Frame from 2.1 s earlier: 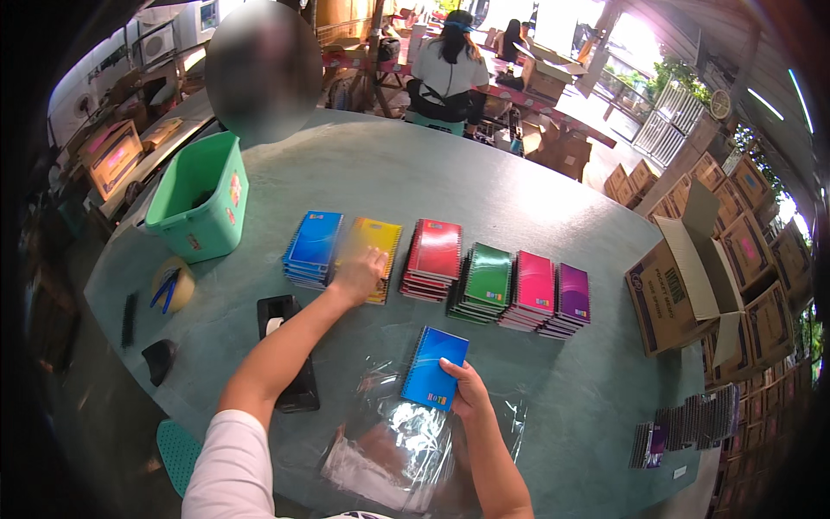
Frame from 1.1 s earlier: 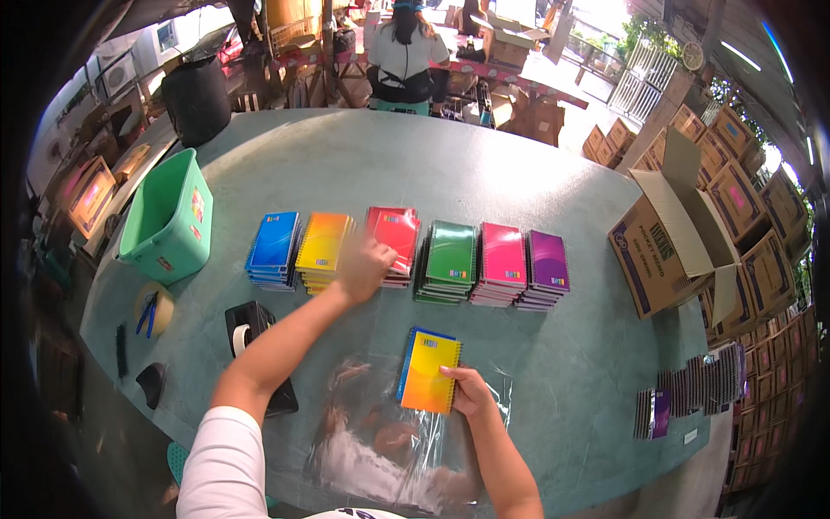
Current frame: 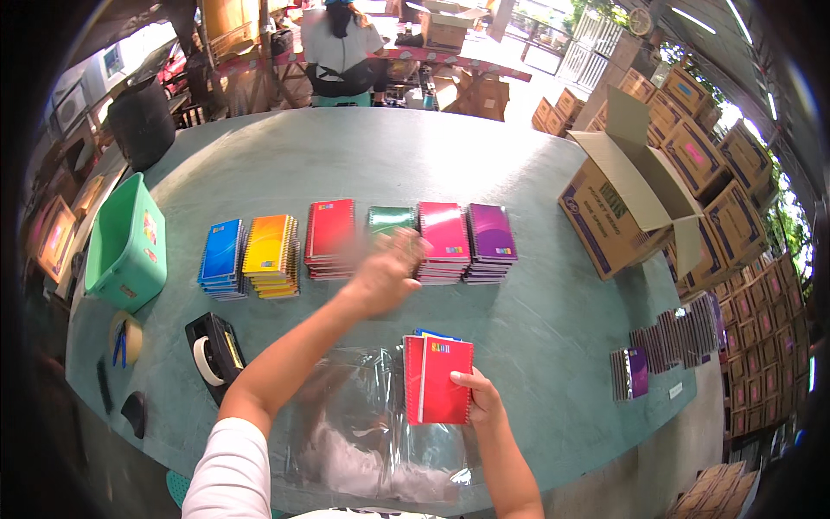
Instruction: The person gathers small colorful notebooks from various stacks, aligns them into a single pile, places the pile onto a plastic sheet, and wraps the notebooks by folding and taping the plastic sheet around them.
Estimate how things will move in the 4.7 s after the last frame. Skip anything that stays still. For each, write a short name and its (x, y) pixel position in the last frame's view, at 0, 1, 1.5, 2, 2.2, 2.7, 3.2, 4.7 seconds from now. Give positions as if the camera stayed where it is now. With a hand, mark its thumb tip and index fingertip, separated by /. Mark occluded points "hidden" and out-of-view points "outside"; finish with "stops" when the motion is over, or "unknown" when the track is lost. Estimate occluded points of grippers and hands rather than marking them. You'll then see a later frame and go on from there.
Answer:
bundle of small spiral notebooks with blue cover: (436, 378) (471, 386) (474, 381) (478, 373) (482, 380) (450, 382) (468, 393) (360, 448)
green spiral notebook: (392, 227) (470, 390) (474, 349) (493, 338) (496, 344) (458, 340) hidden hidden
pink spiral notebook: (444, 231) (511, 361) (484, 393) hidden hidden hidden hidden hidden
purple spiral notebook: (492, 232) (492, 232) (492, 232) (486, 227) (504, 231) (466, 393) (495, 375) hidden
left hand: (412, 287)/(427, 269) (471, 333)/(492, 329) (451, 261)/(462, 250) (478, 256)/(483, 245) (500, 257)/(506, 252) (391, 271)/(385, 249) (464, 354)/(484, 355) (363, 472)/(332, 418)
right hand: (460, 375)/(444, 360) (510, 371)/(482, 367) (504, 375)/(485, 368) (493, 370)/(481, 364) (515, 367)/(489, 364) (482, 385)/(462, 381) (496, 388)/(477, 381) (362, 482)/(385, 415)

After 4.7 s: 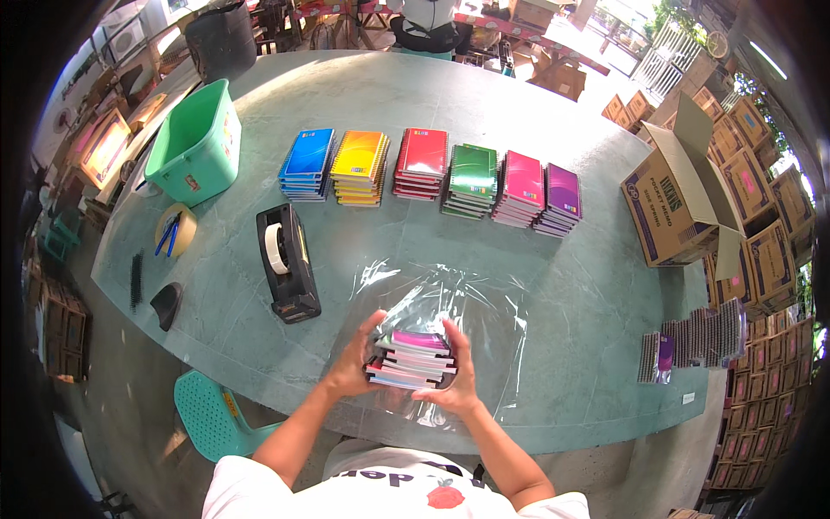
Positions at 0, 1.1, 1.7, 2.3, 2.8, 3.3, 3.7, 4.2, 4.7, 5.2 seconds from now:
bundle of small spiral notebooks with blue cover: (411, 359) (443, 365) (452, 342) stops
clear plastic sheet: (434, 331) (434, 331) (434, 331) (434, 331) (434, 331) (446, 351) stops
left hand: (406, 387)/(391, 324) (428, 373)/(431, 335) (451, 380)/(445, 357) (443, 359)/(418, 347) (447, 372)/(423, 340) (499, 423)/(488, 418) (498, 408)/(486, 401) (491, 410)/(486, 407) (474, 419)/(471, 415) (452, 326)/(442, 299)
right hand: (407, 394)/(447, 326) (440, 377)/(461, 347) (451, 358)/(466, 357) (450, 358)/(469, 358) (449, 357)/(464, 365) (526, 339)/(517, 362) (535, 392)/(527, 405) (501, 401)/(499, 403) (517, 384)/(518, 387) (441, 374)/(449, 368)

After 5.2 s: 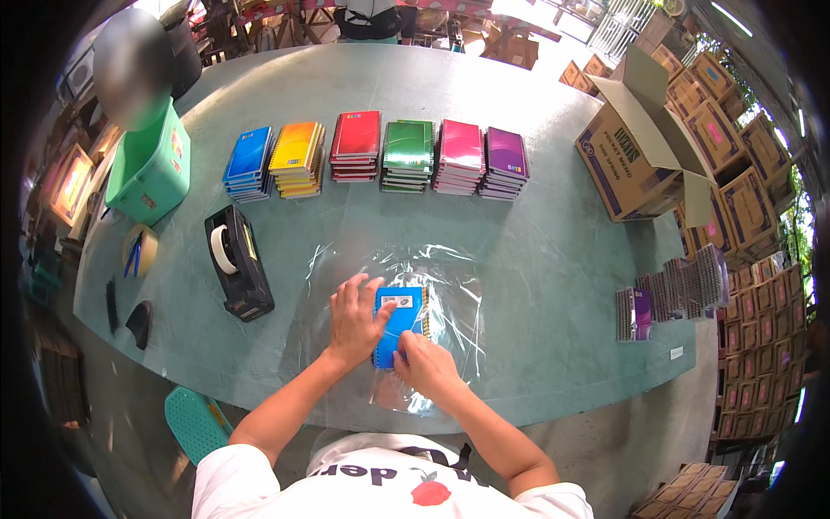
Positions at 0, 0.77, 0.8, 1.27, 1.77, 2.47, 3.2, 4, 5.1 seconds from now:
bundle of small spiral notebooks with blue cover: (399, 326) (398, 332) (400, 331) (401, 327) (398, 324) (380, 315) (380, 323) (380, 326) (383, 330)
clear plastic sheet: (392, 327) (391, 324) (393, 324) (380, 326) (377, 331) (379, 321) (380, 328) (375, 333) (383, 336)
left hand: (399, 303)/(384, 277) (394, 287)/(403, 281) (388, 288)/(396, 280) (352, 298)/(349, 283) (338, 335)/(344, 344) (389, 345)/(375, 347) (396, 344)/(383, 340) (238, 281)/(240, 292) (380, 347)/(350, 311)
right hand: (397, 353)/(405, 347) (408, 360)/(400, 325) (408, 360)/(400, 325) (410, 358)/(402, 319) (409, 356)/(402, 318) (380, 361)/(379, 297) (403, 333)/(370, 310) (392, 333)/(395, 320) (395, 336)/(409, 302)

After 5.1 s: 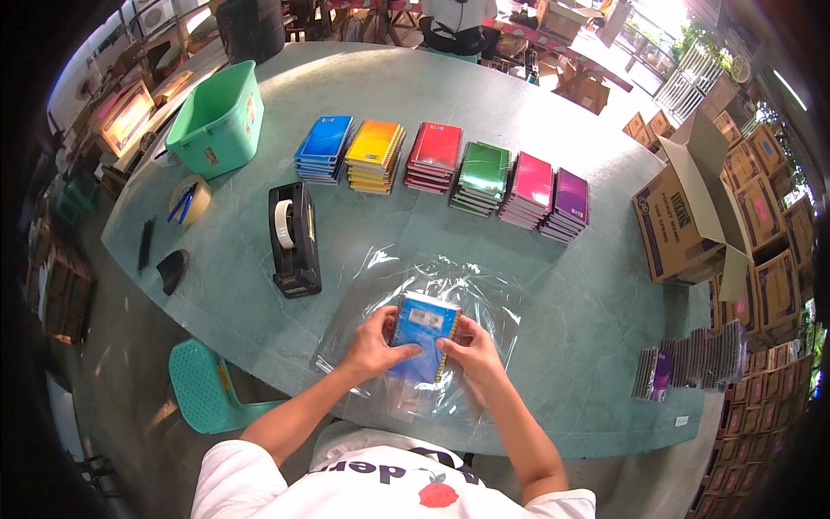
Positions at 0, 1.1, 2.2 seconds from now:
left hand: (418, 354)/(395, 313) (385, 368)/(369, 335) (393, 370)/(406, 355)
right hand: (435, 347)/(453, 317) (438, 378)/(467, 357) (426, 378)/(426, 362)

